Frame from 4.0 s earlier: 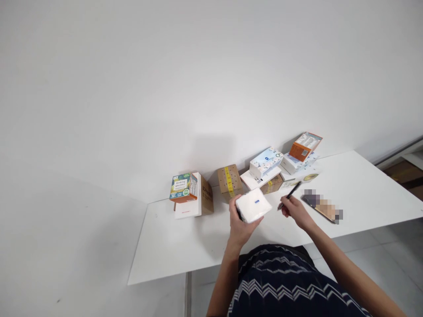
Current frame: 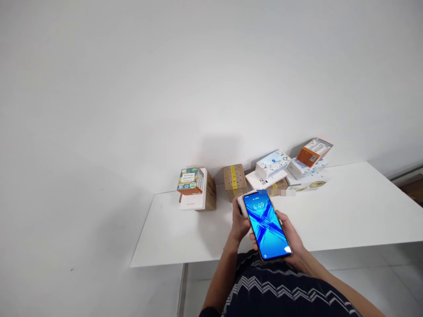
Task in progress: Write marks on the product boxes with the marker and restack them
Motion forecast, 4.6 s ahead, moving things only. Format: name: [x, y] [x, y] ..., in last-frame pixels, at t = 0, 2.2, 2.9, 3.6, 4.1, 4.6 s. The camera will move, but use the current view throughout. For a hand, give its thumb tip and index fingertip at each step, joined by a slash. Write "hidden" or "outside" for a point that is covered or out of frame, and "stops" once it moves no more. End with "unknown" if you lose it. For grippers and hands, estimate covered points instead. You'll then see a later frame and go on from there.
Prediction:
smartphone with purple patterned case: [267, 225] [300, 225] [300, 225] [299, 223] [310, 226] [310, 226]
orange box with green illustrated front: [191, 180] [191, 180] [191, 179] [237, 199] [252, 200] [270, 204]
right hand: [271, 211]/[251, 213] [299, 226]/[303, 220] [299, 225]/[303, 220] [300, 225]/[303, 220] [269, 213]/[275, 189] [274, 203]/[276, 186]

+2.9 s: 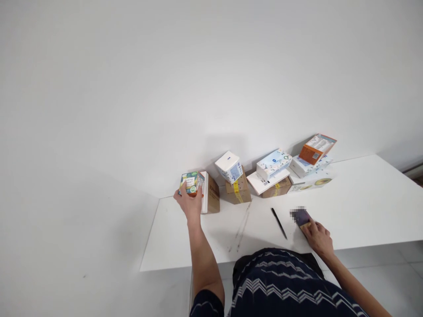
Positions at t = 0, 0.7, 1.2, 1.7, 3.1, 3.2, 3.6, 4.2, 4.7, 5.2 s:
orange box with green illustrated front: [192, 184] [238, 202] [253, 202] [271, 206] [264, 206] [259, 203] [268, 206] [269, 207] [262, 202] [262, 201]
left hand: [201, 187]/[186, 182] [225, 203]/[233, 196] [240, 200]/[252, 198] [263, 216]/[257, 198] [262, 217]/[251, 199] [262, 216]/[253, 201] [265, 222]/[267, 208] [268, 218]/[245, 191] [263, 217]/[250, 202] [261, 218]/[266, 212]
right hand: [306, 225]/[309, 219] [306, 225]/[310, 219] [271, 216]/[276, 191] [275, 205]/[277, 187] [278, 213]/[279, 192] [282, 209]/[279, 192] [277, 205]/[271, 196] [280, 211]/[279, 194] [285, 207]/[278, 194] [287, 206]/[275, 196]

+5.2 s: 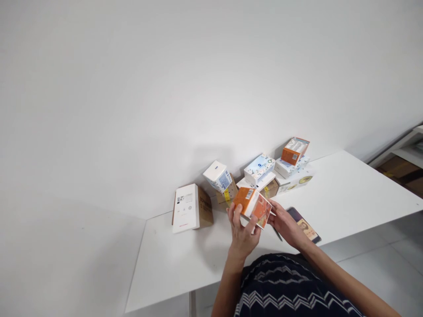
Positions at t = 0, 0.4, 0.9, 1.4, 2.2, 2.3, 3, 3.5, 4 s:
black marker: [276, 231] [276, 231] [276, 231] [270, 225] [266, 226] [263, 227] [277, 216] stops
orange box with green illustrated front: [252, 207] [246, 208] [245, 208] [243, 206] [250, 209] [253, 208] stops
left hand: [253, 224]/[257, 217] [241, 212]/[236, 202] [243, 215]/[237, 204] [242, 213]/[234, 205] [234, 207]/[250, 207] [235, 208]/[253, 207] [249, 209]/[239, 197] [251, 211]/[237, 200] [248, 211]/[236, 196]
right hand: [276, 208]/[264, 200] [277, 204]/[267, 202] [266, 215]/[266, 215] [273, 230]/[275, 229] [261, 223]/[261, 198] [259, 221]/[259, 198] [272, 203]/[262, 203] [269, 208]/[267, 201] [271, 207]/[265, 201]

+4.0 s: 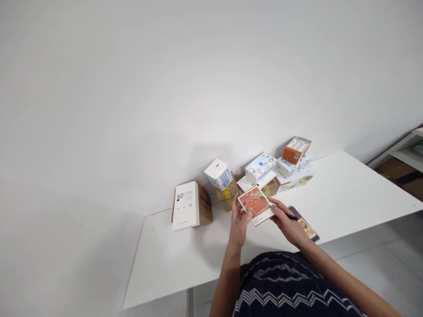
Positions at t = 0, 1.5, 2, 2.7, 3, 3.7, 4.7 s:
black marker: [286, 213] [296, 216] [297, 221] [287, 218] [287, 217] [274, 222] [274, 226]
right hand: [273, 206]/[267, 199] [268, 210]/[265, 210] [268, 213]/[266, 216] [263, 211]/[262, 215] [262, 210]/[261, 215] [270, 224]/[274, 228] [292, 222]/[295, 214]

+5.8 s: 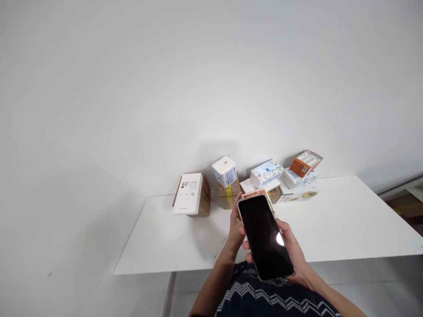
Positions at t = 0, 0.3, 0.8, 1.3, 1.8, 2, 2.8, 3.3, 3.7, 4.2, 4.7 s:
smartphone with purple patterned case: hidden hidden [263, 201] [286, 212] [292, 232] [293, 233] [298, 242] stops
orange box with green illustrated front: [254, 196] [253, 195] [255, 193] [249, 198] [243, 197] [233, 197] [231, 215] [232, 212] stops
flat white power bank box: [188, 194] [188, 194] [188, 194] [188, 194] [188, 194] [188, 194] [188, 194] [188, 194] [184, 194] [251, 207] [264, 219]
right hand: [271, 217]/[247, 222] [272, 217]/[248, 220] [274, 214]/[251, 216] [303, 209]/[278, 204] [288, 232]/[293, 225] [287, 233]/[292, 226] [277, 238]/[277, 231] [272, 236]/[271, 229] [268, 232]/[267, 224] [297, 204]/[296, 183] [292, 203]/[293, 191]

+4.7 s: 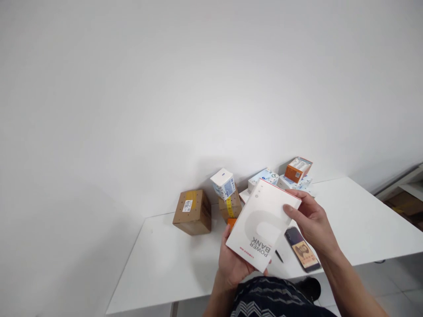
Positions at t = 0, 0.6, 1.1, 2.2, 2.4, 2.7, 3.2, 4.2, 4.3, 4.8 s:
black marker: [278, 254] [278, 254] [278, 254] hidden hidden hidden hidden hidden hidden [290, 235]
flat white power bank box: [263, 225] [265, 226] [263, 221] [277, 228] [276, 229] [271, 228] [269, 224] [252, 219] [252, 219] [247, 212]
left hand: [229, 225]/[261, 228] [232, 225]/[255, 224] [254, 251]/[249, 230] [262, 252]/[247, 221] [262, 253]/[248, 222] [263, 246]/[251, 218] [264, 241]/[253, 218] [251, 228]/[242, 216] [250, 228]/[240, 215] [251, 232]/[241, 218]
right hand: [285, 205]/[285, 194] [291, 202]/[283, 194] [294, 203]/[286, 187] [282, 205]/[286, 188] [282, 205]/[286, 188] [276, 207]/[277, 189] [272, 205]/[273, 183] [268, 249]/[270, 245] [270, 248]/[272, 244] [279, 226]/[279, 234]

